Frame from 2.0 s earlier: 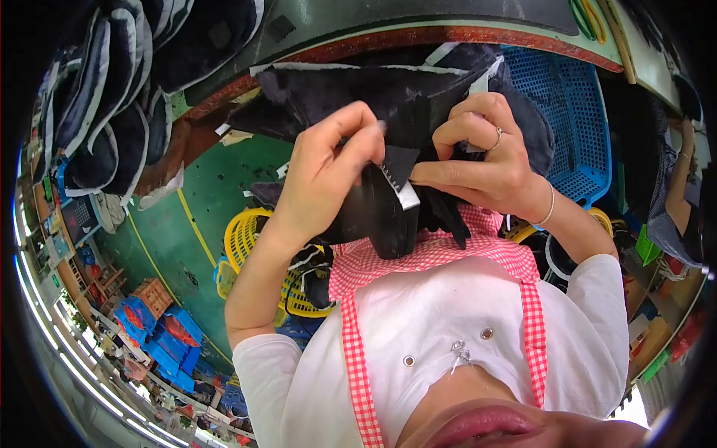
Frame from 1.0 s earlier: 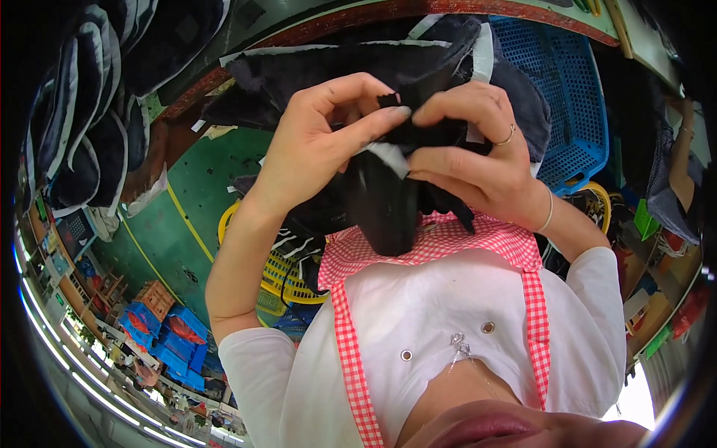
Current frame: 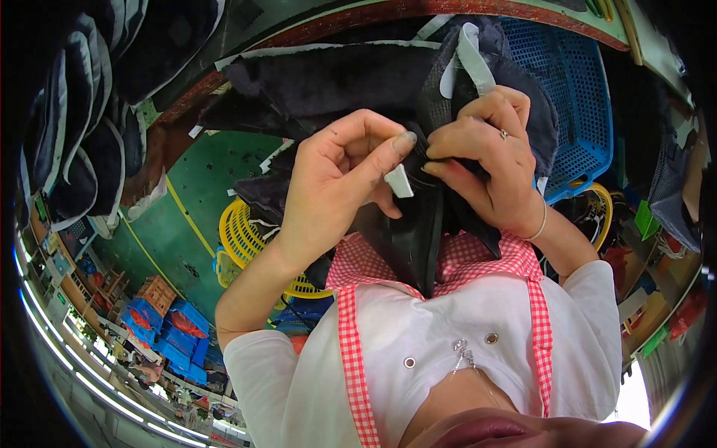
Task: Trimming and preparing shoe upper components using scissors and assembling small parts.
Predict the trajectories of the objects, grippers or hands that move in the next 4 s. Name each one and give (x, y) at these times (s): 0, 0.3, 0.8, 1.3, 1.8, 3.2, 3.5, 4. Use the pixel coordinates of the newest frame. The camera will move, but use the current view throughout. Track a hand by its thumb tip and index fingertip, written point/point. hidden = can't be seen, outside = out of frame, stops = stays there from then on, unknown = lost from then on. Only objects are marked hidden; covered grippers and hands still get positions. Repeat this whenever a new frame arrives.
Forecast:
black boot upper with white trim: (431, 190) (430, 191) (436, 183) (440, 188) (423, 170) outside outside outside
green and yellow handled scissors: (598, 8) (598, 8) (598, 8) (598, 8) (598, 8) (598, 8) outside outside
left hand: (407, 142)/(409, 147) (403, 146)/(415, 143) (400, 147)/(408, 147) (384, 145)/(400, 146) (401, 128)/(393, 134) outside unknown
right hand: (430, 172)/(438, 152) (434, 182)/(432, 157) (448, 197)/(422, 162) (448, 199)/(423, 166) (436, 209)/(428, 185) (422, 32)/outside outside outside

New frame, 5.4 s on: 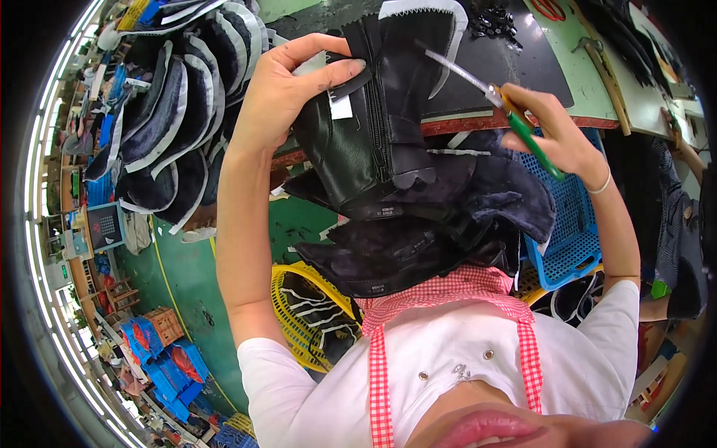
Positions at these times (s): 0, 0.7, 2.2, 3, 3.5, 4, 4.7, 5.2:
black boot upper with white trim: (379, 112) (387, 133) hidden outside hidden hidden hidden hidden
black boot upper with white trim: (454, 188) (454, 188) (397, 190) (438, 189) (429, 197) (439, 199) (450, 204) (452, 197)
green and yellow handled scissors: (495, 97) (486, 100) (576, 81) stops
small black zipper slider: hidden hidden hidden hidden hidden (460, 138) (451, 150) hidden
left hand: (356, 73)/(356, 59) (364, 85)/(337, 56) (331, 191)/(318, 211) (372, 155)/(368, 147) (359, 184)/(357, 177) (431, 155)/(427, 151) (446, 158)/(442, 154) (436, 149)/(432, 150)
right hand: (497, 141)/(506, 107) (496, 140)/(515, 124) (443, 182)/(436, 156) (474, 37)/(472, 28) (476, 32)/(473, 24) (471, 135)/(453, 126) (463, 148)/(457, 137) (521, 224)/(516, 220)

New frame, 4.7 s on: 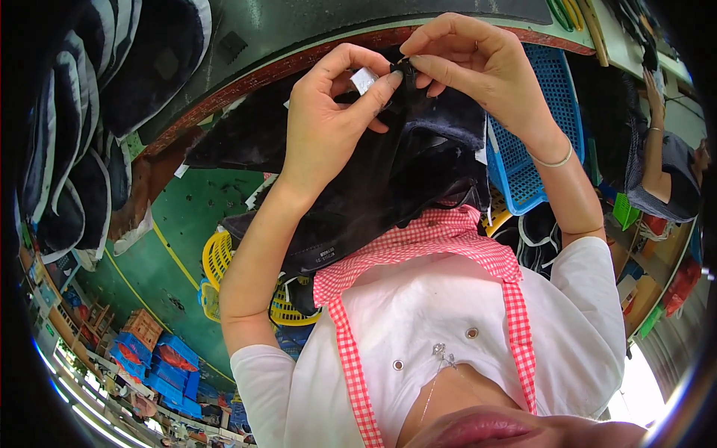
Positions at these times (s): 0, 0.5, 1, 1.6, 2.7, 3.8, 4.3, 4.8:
black boot upper with white trim: (403, 134) (405, 125) (398, 122) (385, 121) (357, 144) (364, 143) (354, 138) (347, 147)
small black zipper slider: (404, 67) hidden hidden (358, 79) hidden hidden hidden hidden
left hand: (399, 78)/(392, 73) (382, 67)/(376, 68) (376, 65)/(369, 68) (349, 67)/(342, 69) (336, 96)/(347, 85) (351, 100)/(358, 91) (354, 73)/(361, 83) (364, 92)/(360, 77)
right hand: (423, 63)/(412, 50) (497, 156)/(489, 150) (468, 138)/(466, 128) (459, 140)/(463, 133) (377, 120)/(360, 79) (376, 102)/(387, 73) (364, 82)/(367, 68) (387, 128)/(389, 112)

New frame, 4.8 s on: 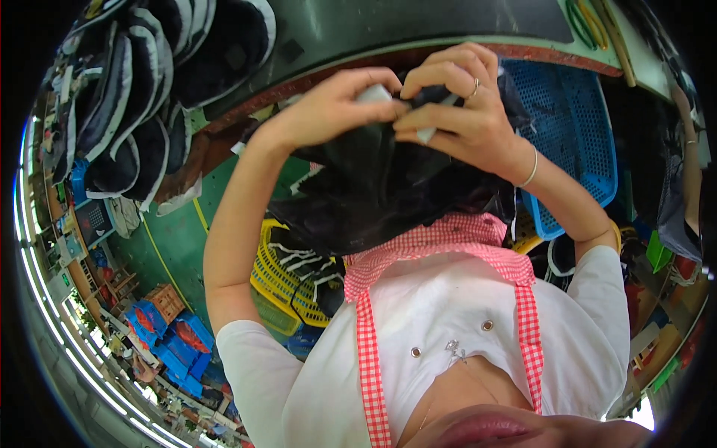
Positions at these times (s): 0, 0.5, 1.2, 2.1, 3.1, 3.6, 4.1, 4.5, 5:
black boot upper with white trim: (387, 151) outside (334, 4) (351, 41) (368, 95) (347, 113) outside outside outside
small black zipper slider: hidden hidden (367, 14) hidden outside (394, 27) outside hidden hidden
left hand: (399, 102)/(398, 90) outside (336, 36)/(349, 33) (373, 75)/(385, 94) (395, 135)/(394, 129) (382, 163)/(355, 89) (361, 42)/(335, 1) outside outside
right hand: (417, 133)/(417, 118) (419, 5)/outside (382, 34)/(393, 13) (402, 47)/(417, 23) outside (404, 45)/outside outside (591, 41)/(593, 27) (594, 36)/(602, 32)

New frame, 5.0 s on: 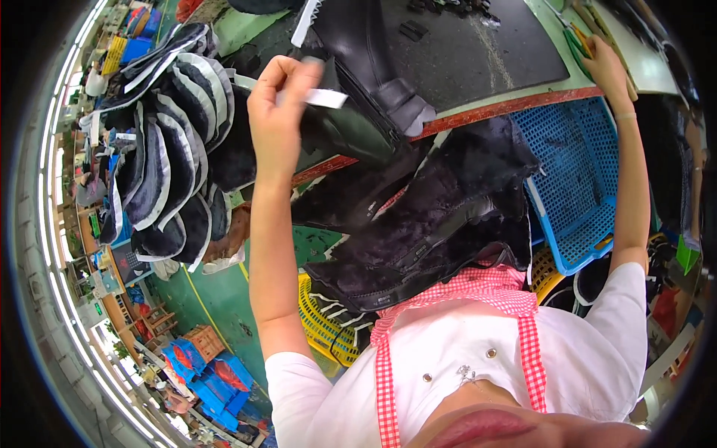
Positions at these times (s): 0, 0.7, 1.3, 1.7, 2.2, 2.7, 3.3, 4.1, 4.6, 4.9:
black boot upper with white trim: (353, 90) (356, 165) (353, 174) (301, 58) (194, 29) hidden hidden hidden hidden hidden
black boot upper with white trim: (353, 196) (353, 196) (353, 196) (353, 196) (353, 196) (353, 196) (385, 192) (395, 236) (404, 222) (431, 196)
black boot upper with white trim: (431, 230) (431, 230) (431, 230) (431, 230) (431, 230) (431, 230) (431, 230) (373, 286) (307, 214) (307, 214)
green and yellow handled scissors: (574, 36) (438, 107) (451, 116) (563, 32) (567, 45) stops
left hand: (316, 69)/(304, 82) (327, 139)/(313, 114) (335, 155)/(317, 94) (354, 132)/(335, 98) outside outside (352, 210)/(343, 200) (352, 272)/(358, 238) (366, 249)/(346, 185) (388, 172)/(372, 175)
right hand: (584, 46)/(590, 39) (463, 161)/(466, 101) (470, 169)/(489, 147) (571, 52)/(581, 39) (544, 54)/(537, 36) (449, 204)/(429, 185) (432, 206)/(427, 183) (424, 178)/(435, 171) (380, 188)/(387, 185) (429, 109)/(426, 109)

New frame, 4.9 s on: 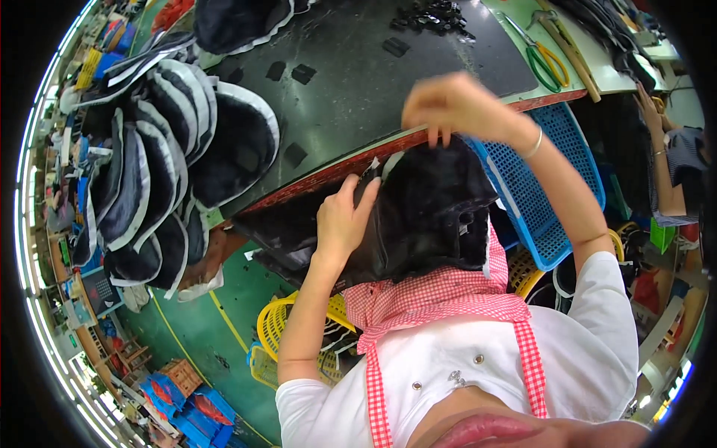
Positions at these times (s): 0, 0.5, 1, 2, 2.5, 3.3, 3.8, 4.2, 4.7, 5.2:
black boot upper with white trim: (420, 207) (420, 214) (424, 223) (439, 231) (446, 228) (456, 219) (449, 219) (426, 229) (419, 236) (418, 239)
small black zipper slider: hidden hidden (430, 190) (446, 186) hidden hidden hidden hidden hidden hidden
left hand: (378, 184)/(359, 189) (350, 223)/(354, 207) (392, 202)/(390, 200) (442, 200)/(437, 198) (431, 195)/(428, 194) (424, 184)/(421, 186) (418, 185)/(414, 184) (408, 201)/(406, 196) (403, 214)/(408, 201) (401, 217)/(408, 205)
right hand: (420, 122)/(416, 123) (401, 20)/(402, 16) (438, 191)/(436, 185) (454, 184)/(452, 159) (469, 198)/(469, 183) (493, 210)/(493, 202) (492, 202)/(495, 191) (447, 212)/(442, 201) (435, 226)/(436, 197) (432, 224)/(428, 198)

